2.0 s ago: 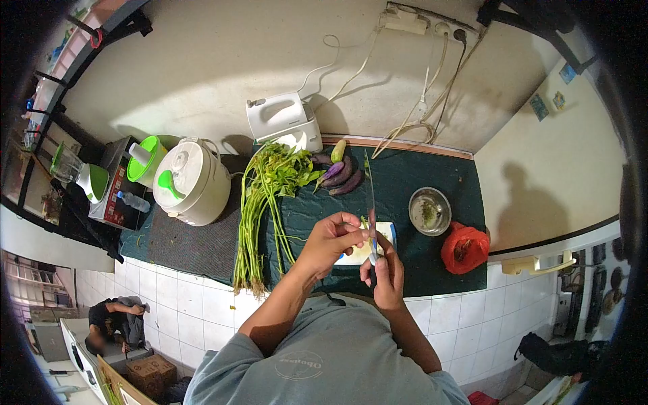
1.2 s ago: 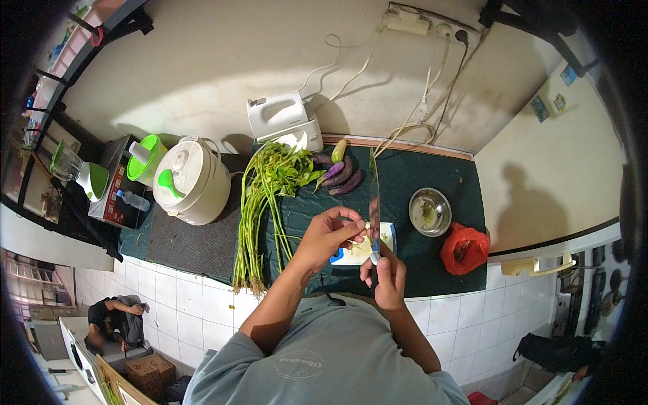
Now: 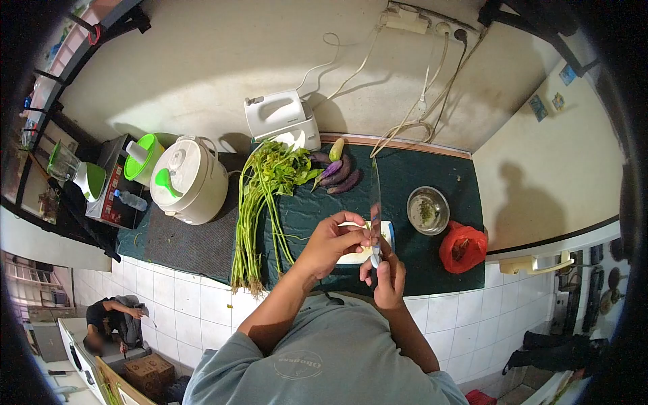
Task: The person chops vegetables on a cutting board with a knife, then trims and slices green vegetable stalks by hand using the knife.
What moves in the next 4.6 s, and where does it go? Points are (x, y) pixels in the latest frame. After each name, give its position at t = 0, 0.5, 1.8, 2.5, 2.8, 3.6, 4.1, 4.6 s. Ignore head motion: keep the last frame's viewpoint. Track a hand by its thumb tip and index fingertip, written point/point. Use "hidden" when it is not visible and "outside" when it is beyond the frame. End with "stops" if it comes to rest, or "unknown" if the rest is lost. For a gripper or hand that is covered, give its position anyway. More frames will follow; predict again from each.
thin pale green vegetable stalk strips: (360, 227) (362, 227) (367, 234) (369, 237) (370, 242) (373, 241) (373, 245) (372, 240)
left hand: (365, 231)/(362, 223) (364, 237)/(360, 221) (365, 238)/(361, 227) (364, 232)/(365, 227) (366, 233)/(366, 228) (368, 233)/(370, 234) (369, 238)/(371, 241) (366, 231)/(370, 230)

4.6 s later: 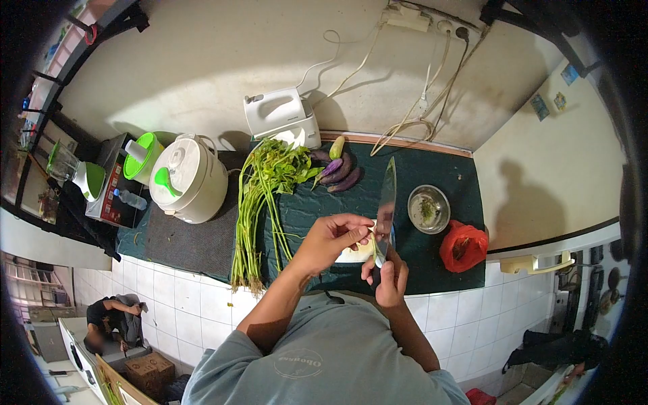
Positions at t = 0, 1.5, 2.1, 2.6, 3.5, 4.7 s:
large kitchen knife with black handle: (385, 220) (386, 217) (384, 213) (382, 217) (373, 259) (391, 249)
thin pale green vegetable stalk strips: (374, 240) (373, 237) (376, 237) (373, 239) (349, 232) (361, 237)
left hand: (367, 231)/(371, 230) (369, 237)/(368, 229) (370, 241)/(370, 227) (364, 237)/(370, 218) (344, 232)/(342, 231) (365, 244)/(364, 241)
right hand: (391, 262)/(371, 240) (393, 259)/(372, 237) (389, 253)/(373, 235) (394, 242)/(369, 265) (372, 288)/(377, 281) (392, 273)/(395, 272)

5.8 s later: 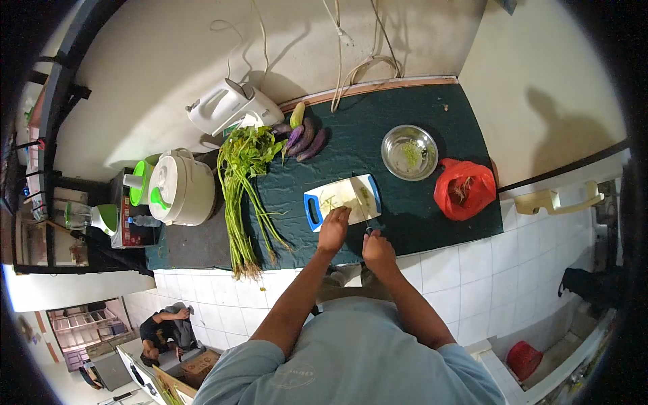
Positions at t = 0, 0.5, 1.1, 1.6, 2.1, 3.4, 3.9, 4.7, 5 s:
large kitchen knife with black handle: (360, 206) (356, 195) (355, 199) (354, 201) (350, 196) stops
right hand: (365, 235)/(374, 238) (360, 224)/(369, 225) (361, 228)/(370, 226) (359, 230)/(368, 229) (359, 225)/(368, 223) (354, 224)/(363, 222) stops

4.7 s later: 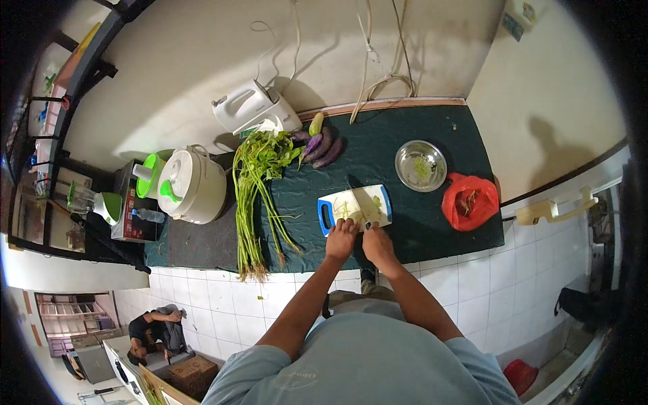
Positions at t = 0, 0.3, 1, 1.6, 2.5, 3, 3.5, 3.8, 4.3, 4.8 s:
large kitchen knife with black handle: (360, 202) (360, 203) (372, 209) (372, 209) (367, 204) (364, 201) (361, 197) (361, 195) (361, 198) (363, 206)
thin pale green vegetable stalk strips: (357, 218) (357, 219) (359, 210) (360, 209) (361, 210) (359, 211) (357, 210) (357, 210) (350, 216) (341, 206)
left hand: (353, 236)/(358, 225) (354, 237)/(359, 223) (361, 222)/(359, 222) (361, 217)/(361, 214) (362, 223)/(362, 220) (363, 224)/(361, 222) (361, 224)/(361, 219) (361, 225)/(361, 220) (352, 231)/(353, 224) (341, 214)/(338, 212)
right hand: (366, 230)/(374, 227) (366, 232)/(374, 229) (378, 238)/(386, 239) (373, 237)/(382, 239) (370, 233)/(378, 233) (368, 229)/(376, 228) (367, 225)/(375, 223) (367, 225)/(375, 223) (369, 227)/(378, 222) (371, 235)/(380, 232)

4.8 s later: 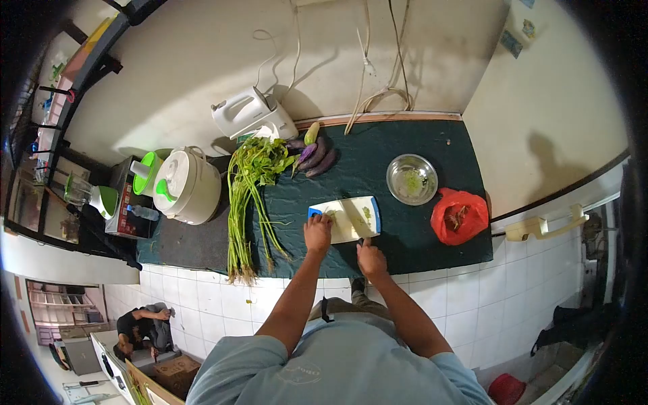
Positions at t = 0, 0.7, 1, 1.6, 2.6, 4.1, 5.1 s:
thin pale green vegetable stalk strips: (331, 216) (343, 219) (354, 215) (352, 220) (348, 220) (344, 224) (343, 225)
left hand: (331, 223)/(328, 221) (345, 225)/(343, 222) (354, 225)/(353, 222) (345, 237)/(354, 224) (344, 233)/(346, 229) (344, 236)/(344, 233) (341, 239)/(342, 235)

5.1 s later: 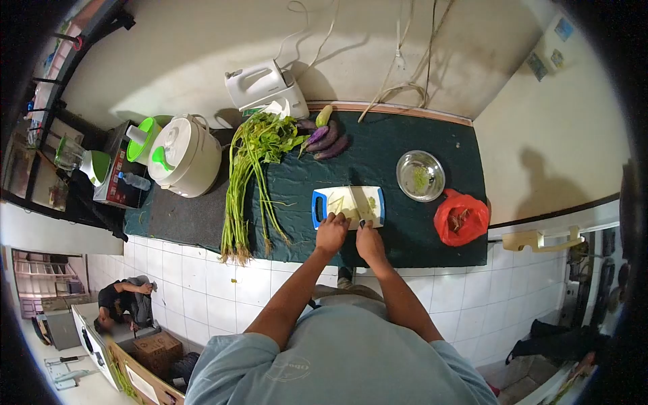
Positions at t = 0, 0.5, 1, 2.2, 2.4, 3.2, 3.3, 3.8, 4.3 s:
large kitchen knife with black handle: (357, 198) (355, 197) (353, 202) (357, 195) (362, 190) (372, 196) (369, 197) (366, 202) (362, 197)
thin pale green vegetable stalk strips: (349, 213) (348, 212) (345, 214) (340, 212) (336, 201) (341, 195) (342, 195) (354, 206) (354, 207)
left hand: (345, 227)/(347, 223) (343, 229)/(346, 224) (341, 230)/(345, 225) (337, 227)/(342, 219) (339, 212)/(337, 205) (341, 206)/(342, 200) (342, 207)/(344, 201) (347, 216)/(353, 209) (349, 221)/(356, 211)

